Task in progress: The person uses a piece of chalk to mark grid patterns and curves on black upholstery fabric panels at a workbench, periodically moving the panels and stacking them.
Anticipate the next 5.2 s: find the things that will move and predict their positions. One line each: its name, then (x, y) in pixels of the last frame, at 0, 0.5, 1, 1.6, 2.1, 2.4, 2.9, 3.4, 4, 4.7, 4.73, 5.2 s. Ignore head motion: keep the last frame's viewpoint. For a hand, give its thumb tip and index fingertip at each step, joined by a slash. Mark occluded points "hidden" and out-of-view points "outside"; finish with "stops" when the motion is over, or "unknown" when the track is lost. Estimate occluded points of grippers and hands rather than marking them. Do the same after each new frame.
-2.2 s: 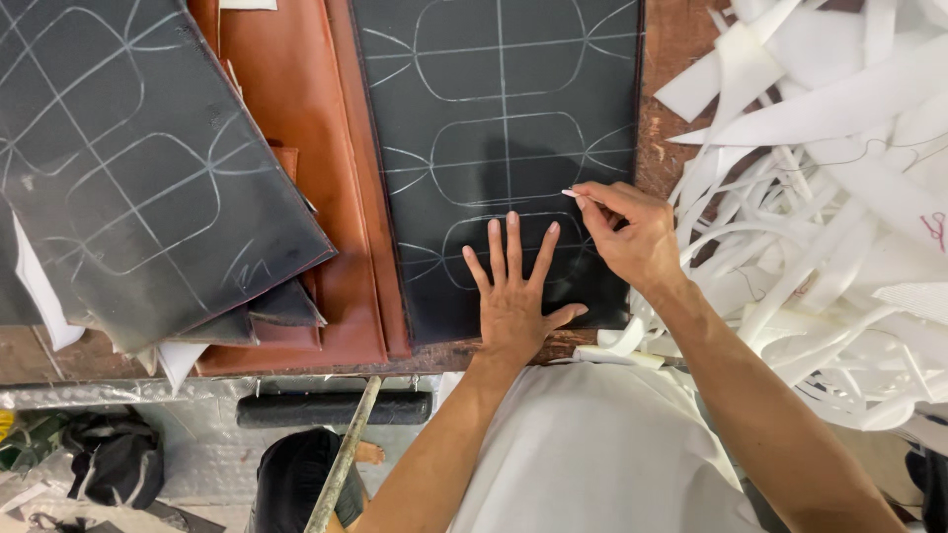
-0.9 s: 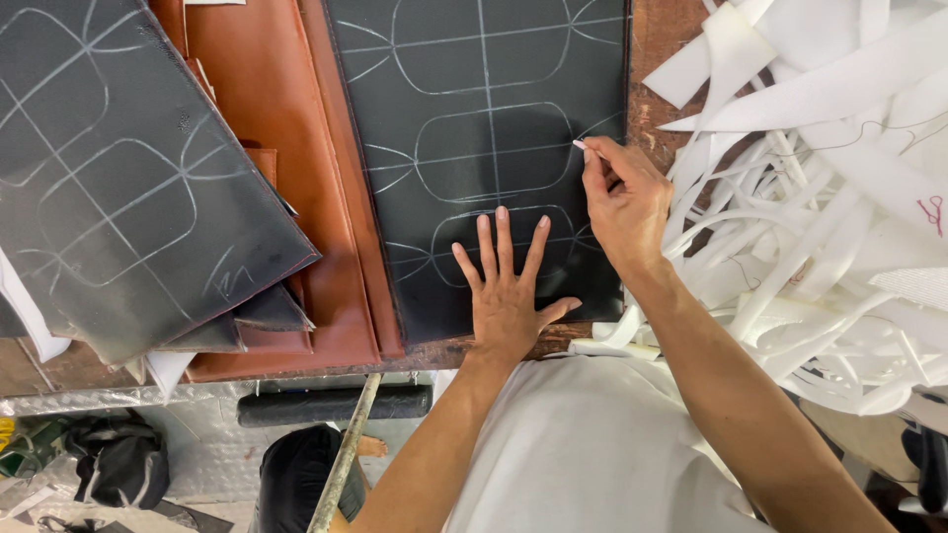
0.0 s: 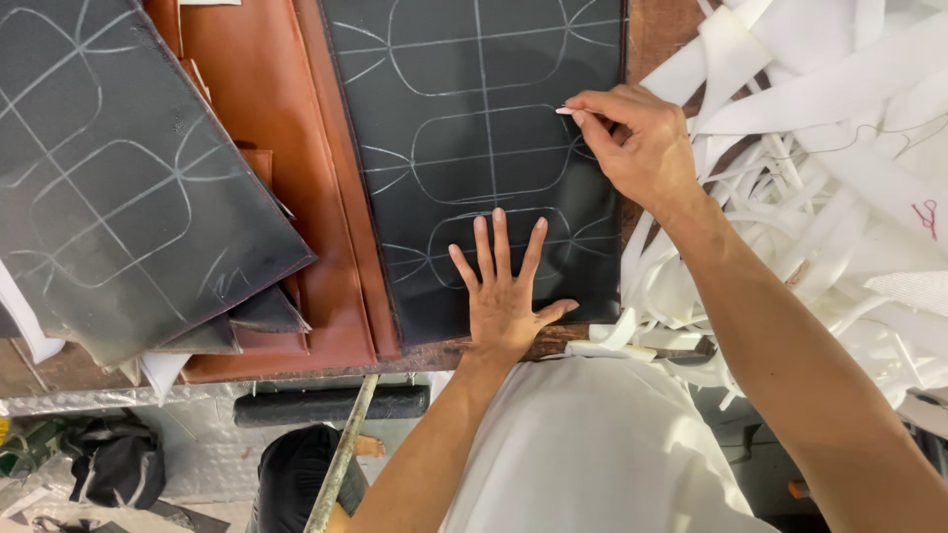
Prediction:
white chalk stick: (566, 111) (568, 114) (576, 139) (590, 153) (613, 157) (622, 151) (580, 112) (575, 107) (583, 78) (615, 46) (618, 45) (580, 51)
left hand: (577, 308)/(541, 222) (576, 307)/(541, 221) (576, 308)/(541, 222) (577, 309)/(542, 221) (577, 307)/(542, 220) (582, 312)/(544, 228) (558, 208)/(548, 157) (543, 198)/(543, 148) (542, 200)/(542, 150) unknown
right hand: (581, 113)/(576, 101) (580, 114)/(574, 106) (587, 135)/(580, 128) (599, 152)/(591, 142) (626, 156)/(617, 146) (639, 151)/(630, 138) (597, 118)/(590, 101) (588, 110)/(583, 97) (595, 85)/(592, 69) (619, 61)/(620, 45) (620, 60)/(622, 44) (599, 54)/(591, 38)

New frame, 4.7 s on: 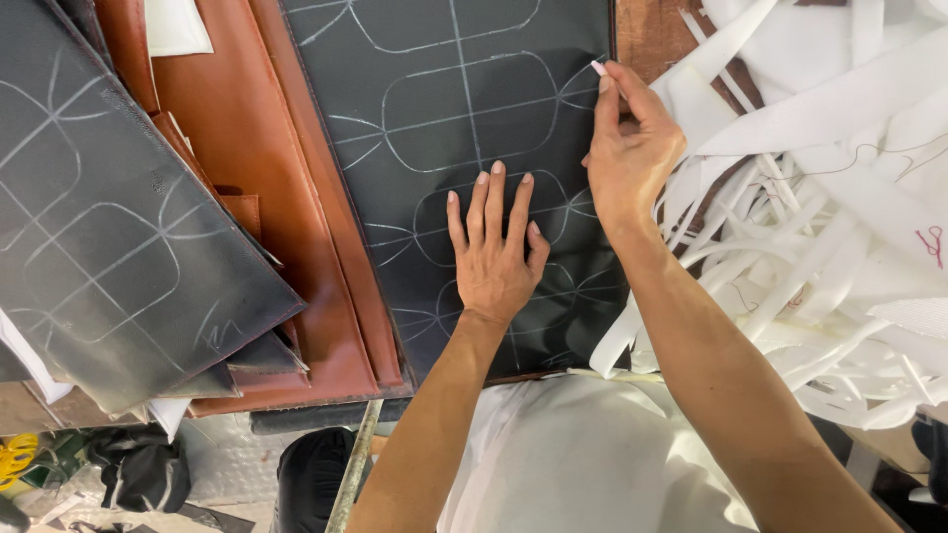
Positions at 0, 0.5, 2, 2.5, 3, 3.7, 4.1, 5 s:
white chalk stick: (600, 68) (560, 78) (595, 113) (619, 116) (570, 18) outside outside outside
right hand: (603, 84)/(604, 66) (579, 80)/(570, 65) (612, 111)/(603, 102) (634, 116)/(627, 105) (591, 25)/(580, 4) outside outside outside

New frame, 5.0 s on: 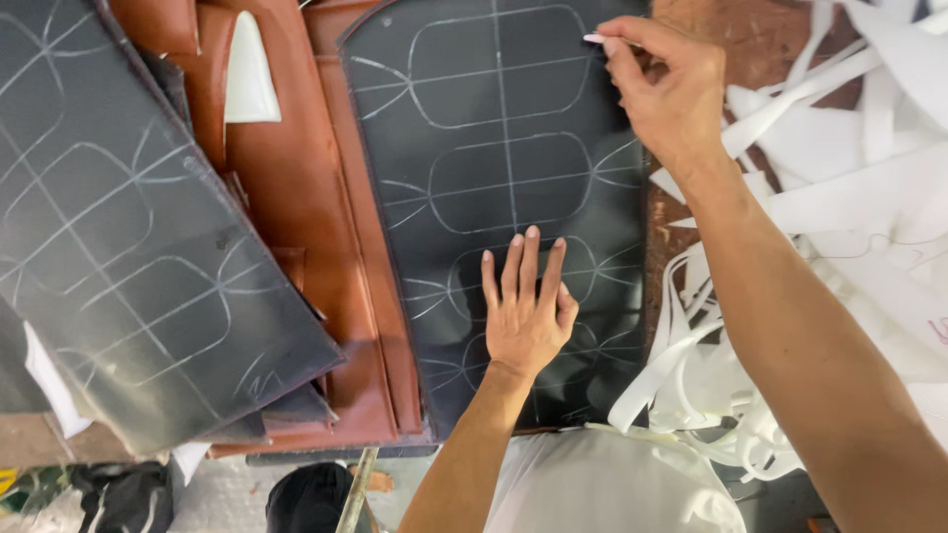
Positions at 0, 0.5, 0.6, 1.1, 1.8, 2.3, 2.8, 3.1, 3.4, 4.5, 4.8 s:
white chalk stick: (594, 38) (590, 37) (591, 41) (606, 63) (643, 74) (697, 225) hidden hidden hidden (560, 301) (536, 284)
black chalk-marked upholstery panel: (514, 241) (514, 241) (514, 241) (514, 241) (514, 241) (514, 241) (530, 232) (506, 236) (520, 163) (620, 165) (620, 165)
left hand: (559, 287)/(558, 244) (559, 290)/(557, 244) (559, 289)/(557, 243) (558, 286)/(557, 241) (558, 282)/(556, 238) (574, 272)/(572, 229) (425, 237)/(385, 204) (367, 291)/(334, 240) (501, 347)/(500, 320) (546, 306)/(526, 242) (547, 305)/(506, 235)
right hand: (614, 43)/(609, 27) (610, 39)/(602, 34) (613, 43)/(604, 38) (628, 64)/(618, 56) (658, 73)/(651, 63) (711, 242)/(693, 221) (650, 303)/(681, 269) (690, 281)/(714, 245) outside (577, 316)/(570, 294) (553, 292)/(539, 278)

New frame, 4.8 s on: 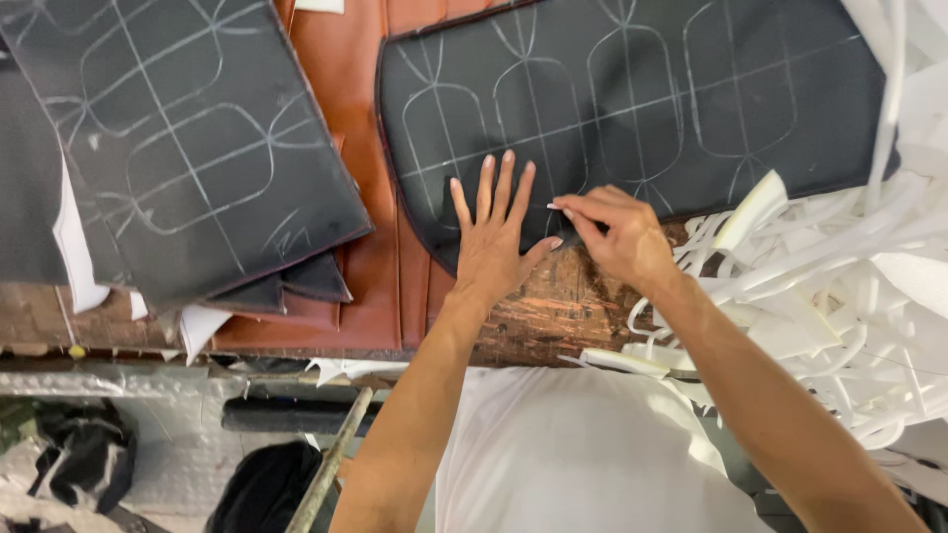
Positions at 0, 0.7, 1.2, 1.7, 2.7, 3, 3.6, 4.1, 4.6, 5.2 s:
white chalk stick: (555, 206) (558, 203) (568, 205) (563, 204) (587, 234) (579, 200) (568, 203) (563, 208) (556, 215) (570, 248)
right hand: (571, 215)/(559, 198) (569, 205)/(558, 197) (576, 206)/(568, 199) (574, 204)/(565, 198) (595, 240)/(587, 227) (593, 213)/(583, 194) (578, 214)/(570, 198) (580, 219)/(568, 202) (570, 224)/(559, 212) (588, 253)/(578, 240)

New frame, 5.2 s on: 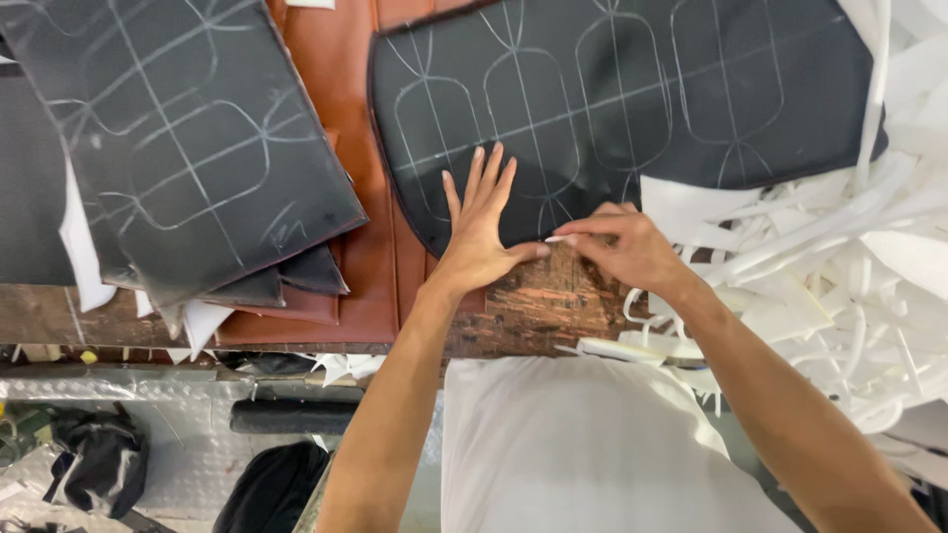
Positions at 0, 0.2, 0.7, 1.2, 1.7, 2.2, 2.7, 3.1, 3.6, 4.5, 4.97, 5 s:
white chalk stick: (557, 238) (622, 201) (486, 219) (468, 221) (459, 218) (449, 220) (458, 216) (480, 228) (485, 207) (472, 218) (459, 228) (460, 226)
left hand: (539, 247)/(501, 156) (457, 218)/(432, 176) (437, 233)/(414, 200) (432, 235)/(408, 202) (435, 235)/(408, 201) (436, 233)/(410, 200) (434, 231)/(408, 198) (434, 231)/(409, 198) (427, 233)/(408, 198) stops
right hand: (575, 242)/(564, 230) (634, 208)/(625, 192) (496, 221)/(487, 209) (480, 224)/(469, 212) (469, 218)/(462, 212) (459, 218)/(452, 212) (471, 215)/(461, 208) (490, 227)/(480, 218) (495, 213)/(488, 197) (482, 225)/(475, 210) (470, 235)/(462, 224) (471, 232)/(463, 220)

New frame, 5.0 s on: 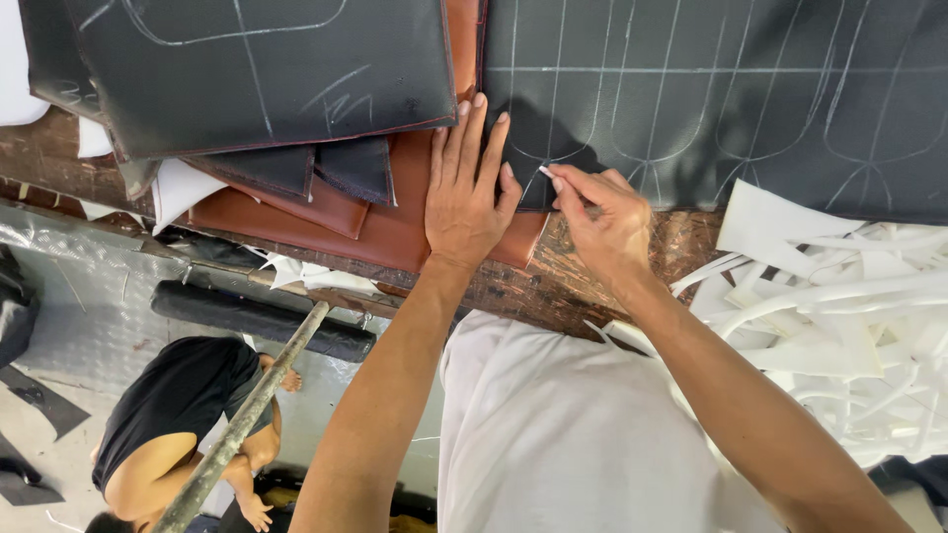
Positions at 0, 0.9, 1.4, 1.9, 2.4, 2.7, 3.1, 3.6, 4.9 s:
white chalk stick: (547, 172) (573, 214) (769, 214) (737, 194) (708, 178) (704, 169) (704, 157) (700, 140) (692, 126)
black chalk-marked upholstery panel: (714, 83) (714, 83) (783, 86) (747, 24) (704, 32) stops
left hand: (502, 164)/(502, 114) (501, 165)/(493, 108) (568, 121)/(514, 17) (649, 131)/(683, 59) (659, 171)/(699, 101) (656, 173)/(695, 101) (655, 174)/(690, 102) (654, 173)/(690, 98) (654, 172)/(683, 92)
right hand: (557, 184)/(553, 166) (587, 226)/(580, 204) (773, 231)/(774, 207) (740, 212)/(747, 186) (716, 191)/(720, 170) (712, 182)/(717, 165) (711, 169)/(717, 149) (708, 151)/(714, 134) (700, 137)/(704, 122)

